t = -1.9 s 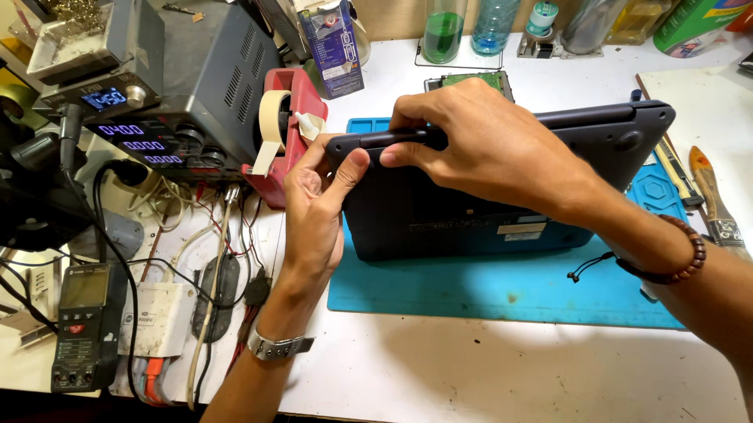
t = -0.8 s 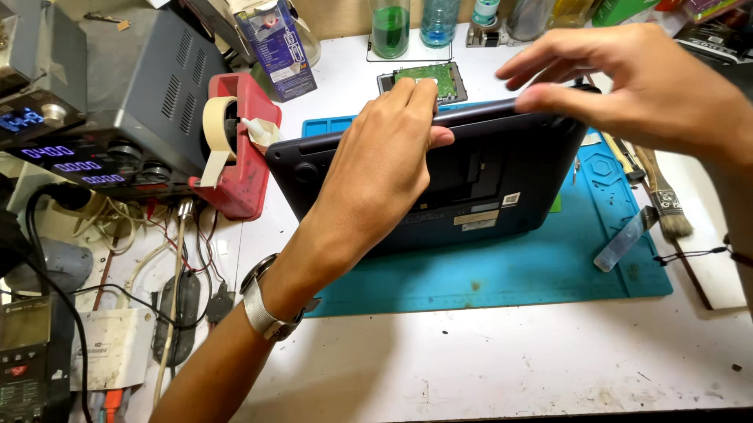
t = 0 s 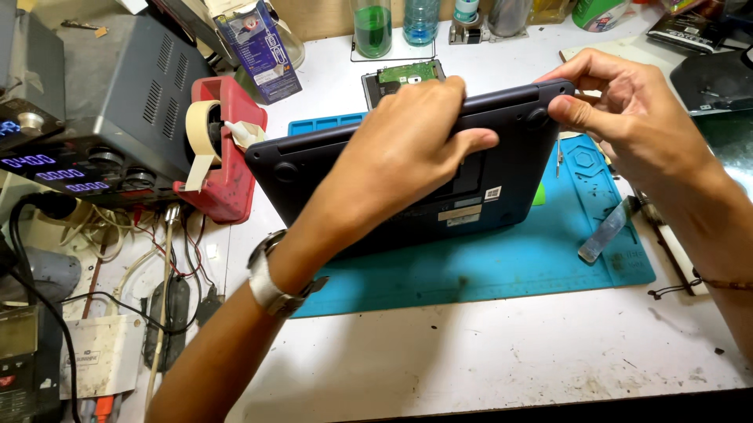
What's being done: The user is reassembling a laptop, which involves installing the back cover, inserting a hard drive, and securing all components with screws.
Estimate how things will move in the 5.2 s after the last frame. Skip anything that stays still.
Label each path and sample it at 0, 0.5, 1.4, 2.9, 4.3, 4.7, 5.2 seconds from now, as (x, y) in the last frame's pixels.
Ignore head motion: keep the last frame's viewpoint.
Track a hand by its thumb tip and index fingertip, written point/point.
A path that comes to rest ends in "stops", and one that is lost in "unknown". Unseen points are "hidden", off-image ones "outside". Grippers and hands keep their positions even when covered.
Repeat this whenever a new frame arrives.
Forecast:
dark navy laptop: (424, 188) (405, 163) (425, 162) (415, 236) (405, 230) (418, 224) (444, 223)
left hand: (490, 136)/(451, 123) (504, 105)/(486, 99) (494, 278)/(471, 208) (421, 260)/(434, 242) (406, 262)/(421, 233) (268, 266)/(297, 243) (289, 255)/(307, 225)
right hand: (545, 105)/(541, 89) (522, 187)/(501, 164) (528, 182)/(503, 154) (538, 315)/(555, 238) (483, 260)/(460, 249) (483, 237)/(463, 236) (525, 233)/(500, 235)

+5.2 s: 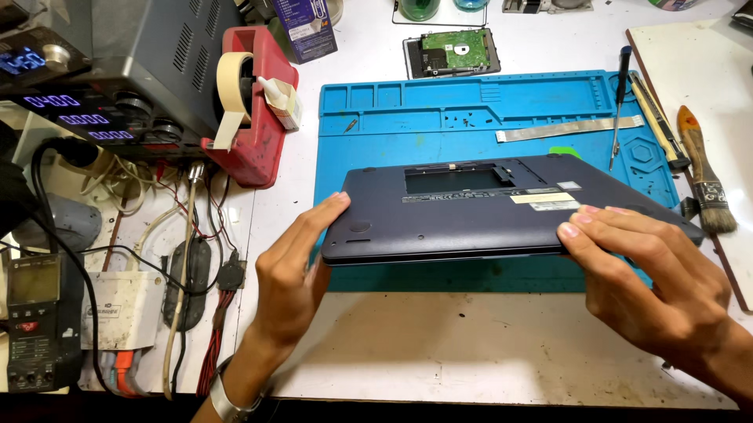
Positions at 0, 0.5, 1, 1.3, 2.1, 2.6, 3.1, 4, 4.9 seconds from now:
dark navy laptop: (488, 211) (498, 218) (483, 236) (472, 234) stops
hard drive with green circuit board: (453, 52) (453, 52) (453, 52) (453, 52) (462, 49) (469, 56) (458, 196) (463, 195) (456, 194)
left hand: (322, 232)/(343, 201) (349, 219)/(362, 193) (364, 195)/(389, 173) (450, 93)/(450, 70) (448, 81)/(459, 45) (447, 102)/(460, 44) (440, 225)/(453, 184) (450, 232)/(465, 184) (438, 213)/(423, 191)
right hand: (588, 233)/(559, 232) (587, 251)/(570, 254) (567, 303)/(527, 296) (525, 307)/(515, 282) (576, 213)/(572, 195) (587, 206)/(586, 189) (575, 217)/(573, 200) (572, 222)/(571, 203) (585, 225)/(577, 190)

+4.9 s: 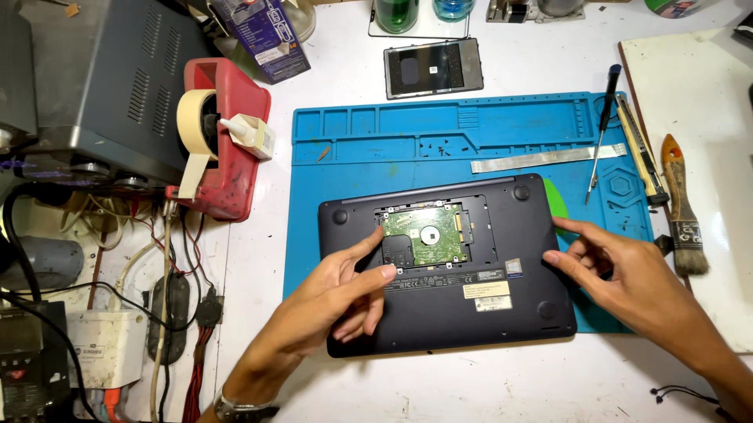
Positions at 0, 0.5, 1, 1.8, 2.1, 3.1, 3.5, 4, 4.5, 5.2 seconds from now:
dark rectangular drive bay cover: (433, 68) (433, 68) (433, 68) (438, 72) (432, 62) (424, 247) (424, 242) (428, 238) (425, 239) (421, 241)
left hand: (395, 272)/(391, 230) (384, 269)/(387, 234) (370, 264)/(387, 237) (406, 104)/(410, 35) (407, 85)/(400, 41) (408, 275)/(404, 278) (405, 283)/(400, 220) (394, 270)/(379, 214) (387, 254)/(378, 212) (381, 250)/(373, 222)
right hand: (553, 263)/(550, 222) (562, 244)/(547, 227) (551, 251)/(545, 224) (574, 242)/(576, 213) (567, 243)/(569, 218) (485, 285)/(465, 213) (480, 275)/(474, 209) (484, 275)/(469, 201) (476, 267)/(463, 198) (473, 262)/(467, 203)

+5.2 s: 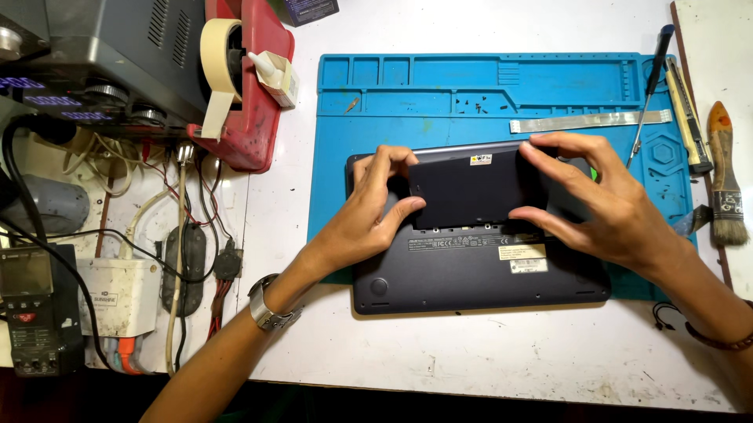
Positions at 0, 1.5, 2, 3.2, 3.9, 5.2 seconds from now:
left hand: (422, 203)/(415, 172) (439, 232)/(421, 165) (438, 231)/(420, 188) (444, 221)/(434, 204) (480, 221)/(489, 181) (448, 191)/(437, 159)
right hand: (518, 220)/(525, 152) (515, 223)/(502, 162) (515, 221)/(503, 159) (519, 234)/(528, 190) (517, 234)/(523, 195) (504, 228)/(524, 157)

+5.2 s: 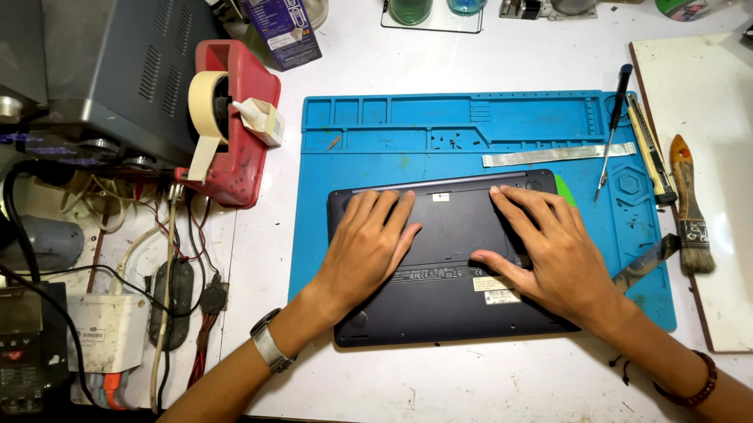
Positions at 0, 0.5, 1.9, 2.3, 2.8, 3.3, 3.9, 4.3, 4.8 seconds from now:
black and blue screwdriver: (614, 121) (614, 121) (611, 119) (614, 121) (528, 133) (490, 146) (485, 154) (480, 149) (456, 155)
left hand: (420, 225)/(408, 196) (417, 222)/(415, 195) (422, 238)/(428, 204) (430, 246)/(441, 211) stops
right hand: (474, 261)/(490, 193) (476, 257)/(492, 193) (601, 115)/(617, 105) (605, 119)/(616, 108) (525, 138)/(612, 74) (482, 164)/(543, 112) (480, 173)/(530, 124) (463, 170)/(514, 113) (463, 165)/(491, 125)

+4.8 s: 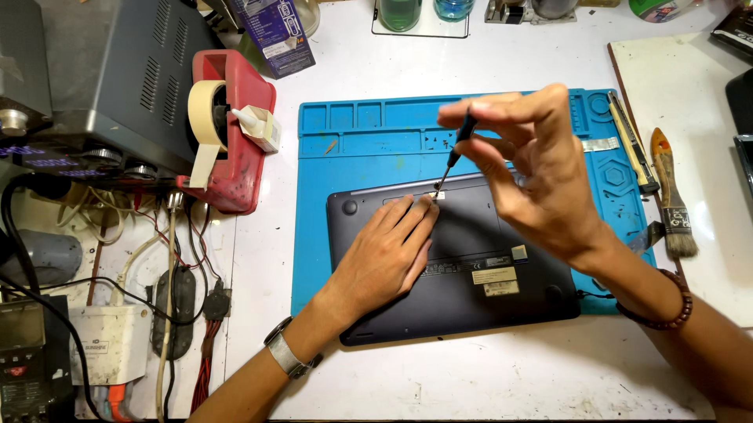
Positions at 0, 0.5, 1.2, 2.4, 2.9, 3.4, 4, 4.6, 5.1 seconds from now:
black and blue screwdriver: (456, 149) (535, 87) (627, 64) (592, 72) (581, 73) (579, 80) (559, 109) (557, 119) (564, 130)
tiny black screw: hidden hidden hidden (478, 142) (471, 141) (490, 150) (523, 186) (523, 187) (530, 189)
left hand: (427, 243)/(437, 208) (430, 241)/(437, 209) (445, 148)/(449, 141) (476, 157)/(477, 141) (460, 145)/(474, 133) (475, 155)/(474, 136) (470, 142)/(473, 105) (453, 130)/(460, 109) (443, 145)/(443, 137)
right hand: (462, 159)/(488, 119) (532, 89)/(609, 30) (637, 26)/outside (624, 31)/outside (624, 40)/outside (619, 36)/outside (555, 97)/(603, 39) (555, 111)/(598, 62) (550, 113)/(620, 71)

